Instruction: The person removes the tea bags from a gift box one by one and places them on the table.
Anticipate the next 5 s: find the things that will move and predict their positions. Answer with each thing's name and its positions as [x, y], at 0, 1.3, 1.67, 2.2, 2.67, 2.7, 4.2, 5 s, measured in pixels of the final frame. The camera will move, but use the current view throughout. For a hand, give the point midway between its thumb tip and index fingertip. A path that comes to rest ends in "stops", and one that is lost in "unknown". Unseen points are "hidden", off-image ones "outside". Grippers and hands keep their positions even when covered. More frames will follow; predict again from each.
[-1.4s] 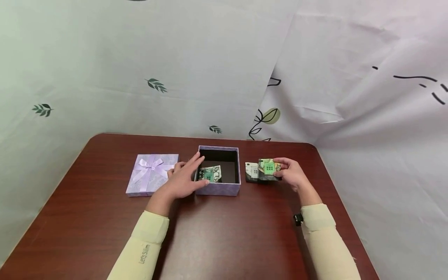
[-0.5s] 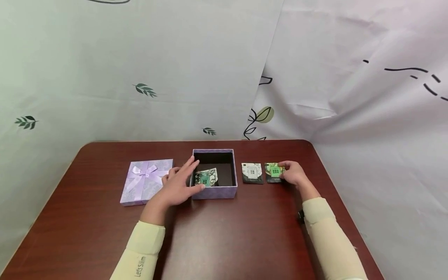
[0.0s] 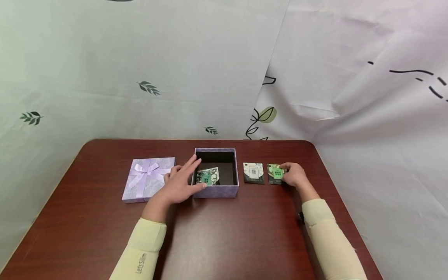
right hand: [281, 173] [256, 159] [245, 160] [227, 166] [213, 174] [212, 174] [203, 176] [209, 169]

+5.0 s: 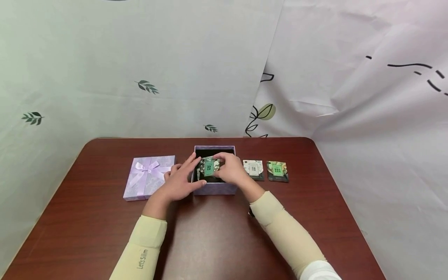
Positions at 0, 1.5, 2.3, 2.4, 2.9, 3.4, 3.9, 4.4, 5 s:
teal green tea bag: [209, 168] [240, 163] [250, 162] [251, 162] [255, 162] [260, 164] [266, 165] [273, 166] [281, 168]
right hand: [208, 167] [243, 162] [253, 162] [254, 161] [259, 160] [261, 163] [268, 164] [275, 165] [284, 167]

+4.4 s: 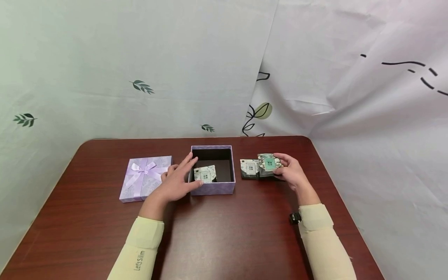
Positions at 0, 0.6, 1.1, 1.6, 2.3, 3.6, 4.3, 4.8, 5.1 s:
teal green tea bag: [270, 165] [279, 167] [288, 167] [294, 168] [300, 171] stops
right hand: [272, 164] [281, 166] [291, 166] [298, 166] [307, 168] [309, 170] [297, 164] [282, 159] [272, 155]

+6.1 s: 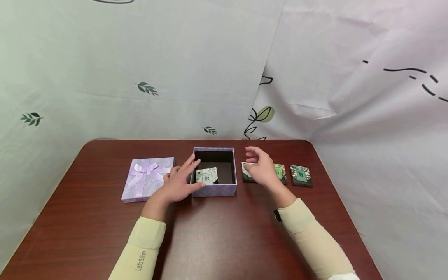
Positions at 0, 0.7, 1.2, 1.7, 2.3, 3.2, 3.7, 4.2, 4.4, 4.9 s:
right hand: [242, 157] [227, 160] [217, 162] [211, 168] [207, 178] [202, 173] [201, 173] [200, 172] [201, 170] [204, 167]

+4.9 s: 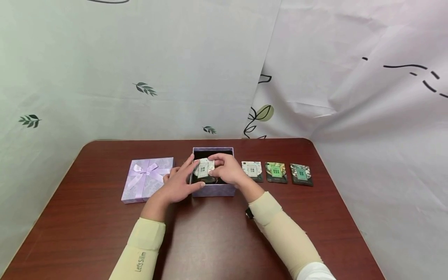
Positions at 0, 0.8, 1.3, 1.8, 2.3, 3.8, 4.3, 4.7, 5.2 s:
white tea bag: [204, 170] [211, 169] [221, 171] [232, 179] [241, 185] [253, 202] stops
right hand: [204, 167] [213, 166] [225, 169] [236, 177] [246, 184] [257, 202] [257, 202] [257, 192] [242, 179]

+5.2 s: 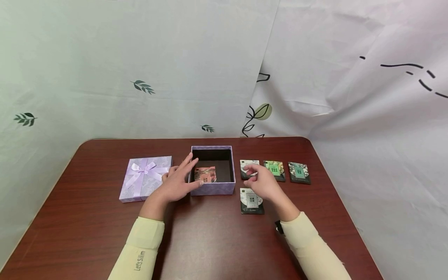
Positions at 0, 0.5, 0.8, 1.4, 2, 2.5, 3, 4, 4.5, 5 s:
right hand: [241, 177] [228, 173] [220, 172] [210, 172] [208, 177] [207, 178] [204, 177] [199, 174] [197, 173] [199, 170]

